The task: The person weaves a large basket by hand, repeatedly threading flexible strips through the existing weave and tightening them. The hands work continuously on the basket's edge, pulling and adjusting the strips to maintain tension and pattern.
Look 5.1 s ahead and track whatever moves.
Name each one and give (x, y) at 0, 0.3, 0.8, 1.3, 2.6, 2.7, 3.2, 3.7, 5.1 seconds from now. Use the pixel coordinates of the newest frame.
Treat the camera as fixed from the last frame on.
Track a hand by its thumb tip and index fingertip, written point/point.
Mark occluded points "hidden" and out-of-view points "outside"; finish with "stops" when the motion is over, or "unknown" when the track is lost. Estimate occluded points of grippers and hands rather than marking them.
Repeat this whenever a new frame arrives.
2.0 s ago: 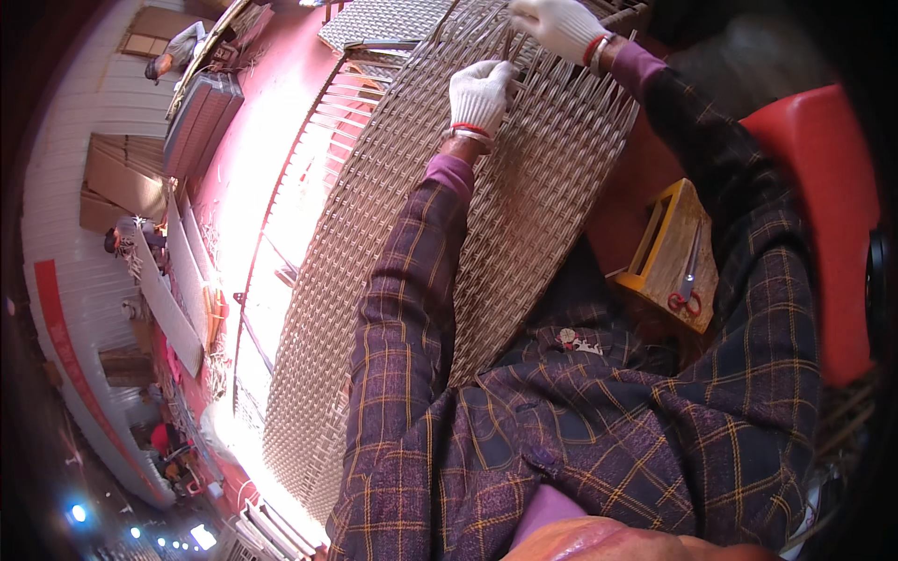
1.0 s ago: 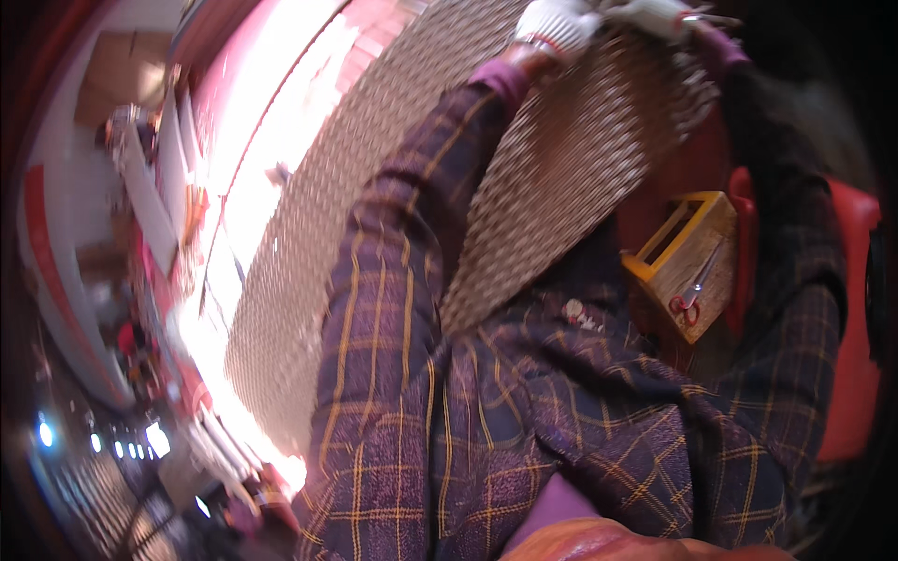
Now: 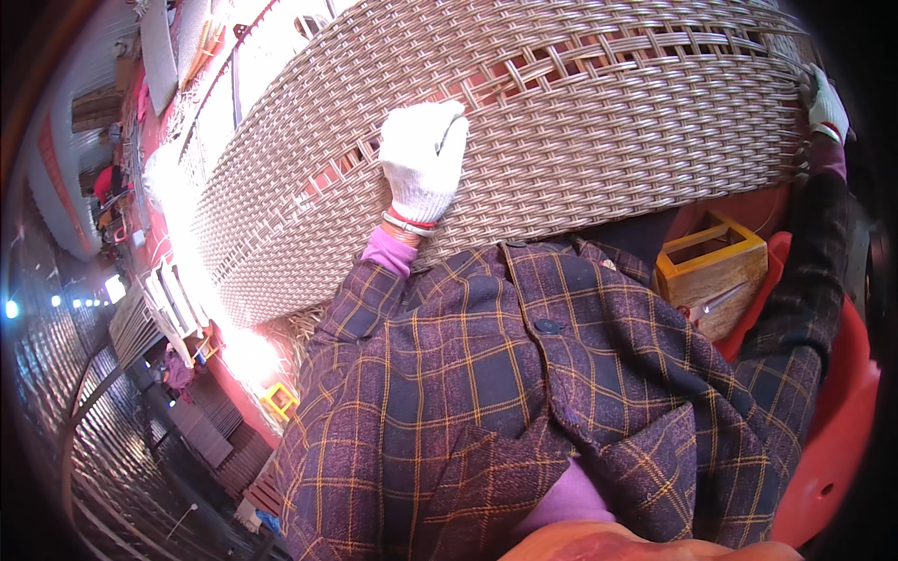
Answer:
single tan wicker strip: (617, 59) (630, 62) (609, 68) (587, 70) hidden hidden hidden hidden hidden
left hand: (461, 122)/(458, 109) (516, 95)/(512, 83) (514, 88)/(511, 80) (516, 118)/(511, 94) (533, 127)/(519, 104) (534, 138)/(521, 115) (471, 139)/(443, 109) (485, 148)/(458, 105) (645, 34)/(632, 24)

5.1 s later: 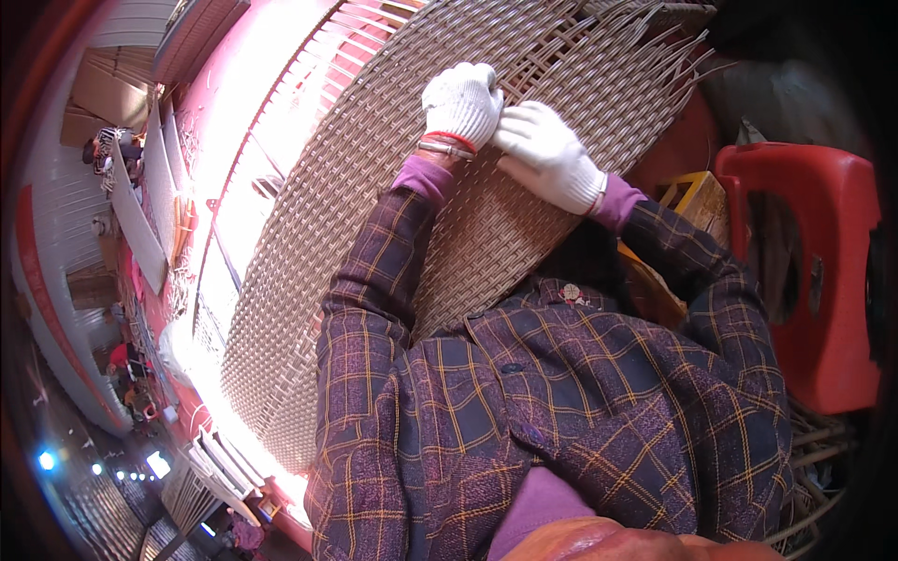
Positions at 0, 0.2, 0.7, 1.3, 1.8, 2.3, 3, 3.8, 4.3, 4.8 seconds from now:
large woven wicker panel: (372, 210) (372, 210) (372, 210) (372, 210) (372, 210) (372, 210) (372, 210) (372, 210) (352, 265) (374, 213)
left hand: (499, 87)/(487, 85) (500, 89)/(487, 85) (525, 66)/(510, 62) (531, 64)/(521, 61) (540, 60)/(533, 55) (409, 269)/(400, 259) (345, 317)/(325, 316) (326, 338)/(307, 333) (308, 337)/(305, 334) (340, 256)/(341, 262)
right hand: (501, 158)/(490, 133) (520, 99)/(514, 77) (551, 80)/(545, 49) (545, 70)/(543, 41) (573, 52)/(571, 38) (526, 77)/(512, 60) (322, 274)/(291, 282) (284, 293)/(263, 299) (267, 208)/(275, 200) (308, 73)/(293, 86)

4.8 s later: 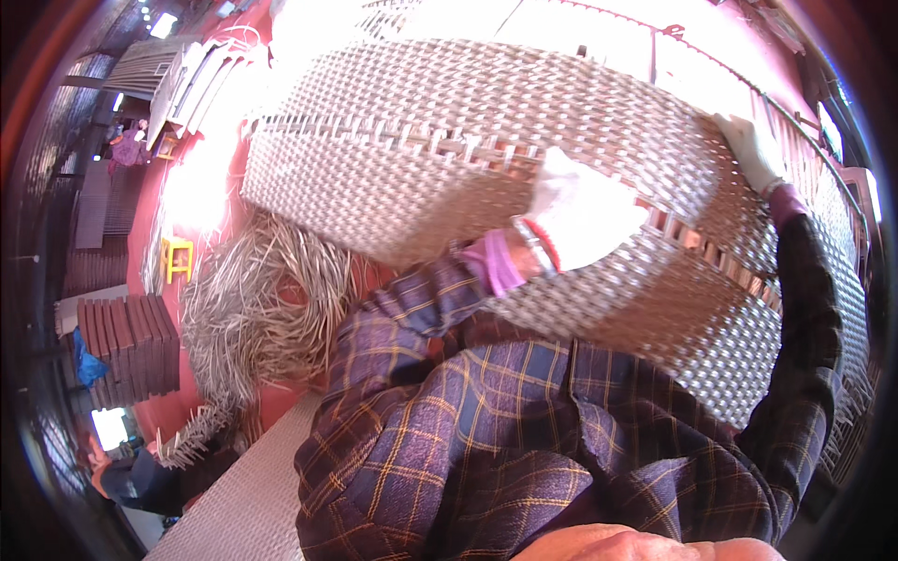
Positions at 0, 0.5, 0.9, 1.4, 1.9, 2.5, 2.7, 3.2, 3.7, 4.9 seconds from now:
large woven wicker panel: (638, 217) (643, 243) (627, 221) stops
left hand: (634, 214)/(620, 210) (665, 271)/(654, 264) (527, 195)/(535, 185) (524, 198)/(533, 187) (527, 191)/(541, 175) (486, 196)/(495, 180) (474, 183)/(481, 170) (472, 186)/(476, 170) (470, 204)/(473, 183) (433, 176)/(429, 151)
right hand: (727, 129)/(712, 112) (752, 153)/(753, 135) (589, 194)/(583, 173) (584, 180)/(577, 163) (576, 174)/(571, 162) (509, 146)/(505, 134) (500, 146)/(498, 137) (477, 138)/(478, 129) (454, 134)/(445, 123) (393, 126)/(392, 118)

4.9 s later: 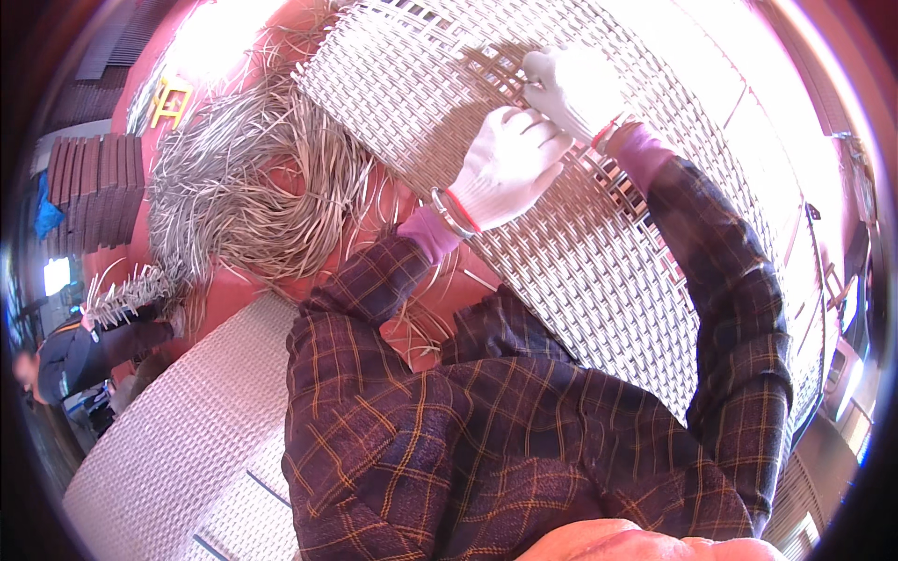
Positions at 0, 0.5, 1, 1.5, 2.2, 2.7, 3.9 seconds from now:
large woven wicker panel: (659, 245) (659, 245) (659, 245) (638, 213) (635, 221) (639, 226) (580, 183)
left hand: (557, 164)/(569, 140) (500, 101)/(505, 79) (486, 120)/(489, 90) (386, 151)/(394, 139) (385, 163)/(409, 155) (395, 165)/(422, 165) (407, 91)/(404, 75)
right hand: (534, 80)/(534, 71) (498, 53)/(505, 44) (498, 45)/(503, 33) (678, 105)/(686, 96) (716, 131)/(710, 139) (695, 113)/(698, 117) (423, 50)/(421, 34)

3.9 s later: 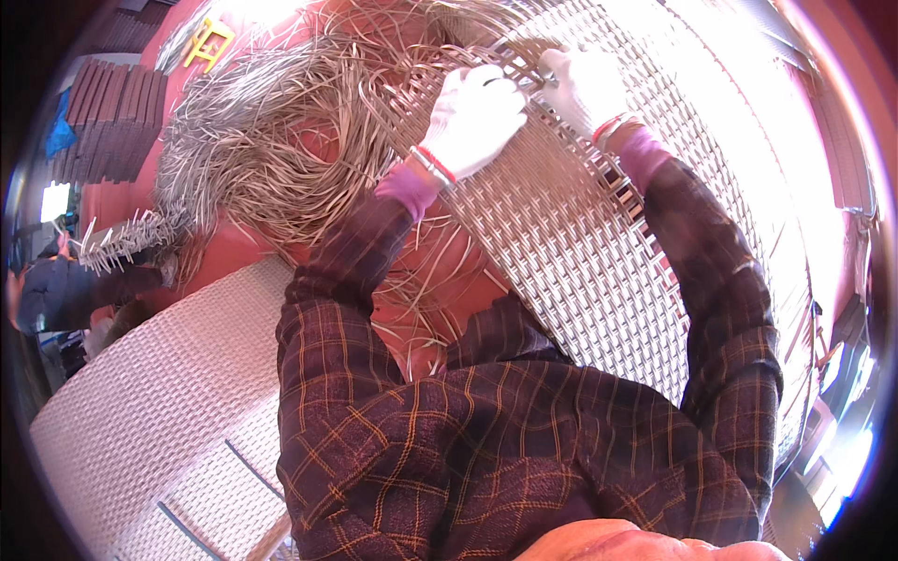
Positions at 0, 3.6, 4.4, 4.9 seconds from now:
bunch of long wicker strips: hidden (364, 176) (404, 311) (664, 306)
left hand: (522, 118)/(523, 98) (367, 192)/(365, 197) (615, 369)/(623, 356) (517, 308)/(521, 283)
right hand: (546, 77)/(547, 58) (509, 41)/(490, 32) (581, 316)/(552, 281) (810, 332)/(807, 323)

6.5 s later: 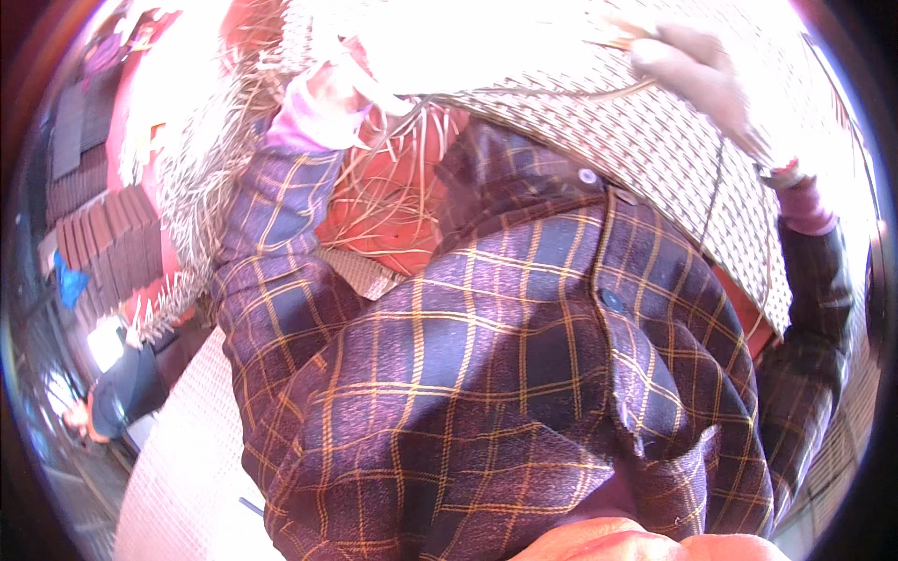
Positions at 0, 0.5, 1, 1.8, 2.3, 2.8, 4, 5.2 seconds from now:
bunch of long wicker strips: (624, 84) (710, 107) (678, 146) (661, 60) (613, 17) (733, 62) outside outside
left hand: (539, 49)/(557, 26) (278, 72)/(273, 73) (485, 104)/(520, 90) (513, 105)/(530, 94) (614, 96)/(615, 74) (536, 15)/(556, 5) outside outside

